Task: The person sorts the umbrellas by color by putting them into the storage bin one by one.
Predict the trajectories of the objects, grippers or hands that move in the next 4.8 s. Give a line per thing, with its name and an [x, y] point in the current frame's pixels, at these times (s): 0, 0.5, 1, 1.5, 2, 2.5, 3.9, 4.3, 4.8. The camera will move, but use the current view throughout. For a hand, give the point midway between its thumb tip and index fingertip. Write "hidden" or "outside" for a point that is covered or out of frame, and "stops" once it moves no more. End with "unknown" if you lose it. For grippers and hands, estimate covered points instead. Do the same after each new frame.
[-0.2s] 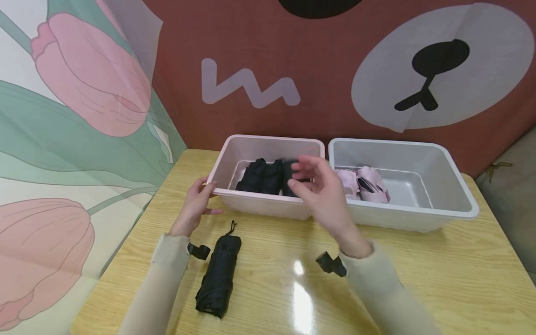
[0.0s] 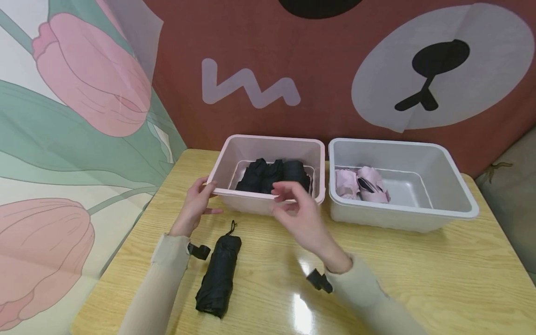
black folded umbrella: [219, 275] [219, 275] [218, 275] [227, 280] [228, 279] [234, 278] [255, 241] [260, 226] [274, 205]
right hand: [273, 198] [224, 261] [205, 275] [216, 274] [222, 274] [231, 270] [258, 236] [263, 223] [277, 205]

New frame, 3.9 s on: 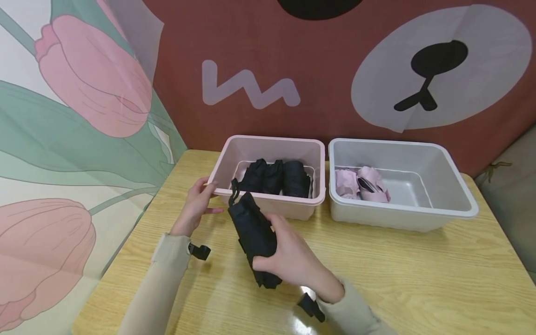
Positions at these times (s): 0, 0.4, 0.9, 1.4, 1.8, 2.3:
black folded umbrella: [255, 240] [261, 226] [274, 204] [284, 183] [290, 168] hidden
right hand: [259, 236] [264, 222] [278, 204] [289, 186] [293, 170] unknown

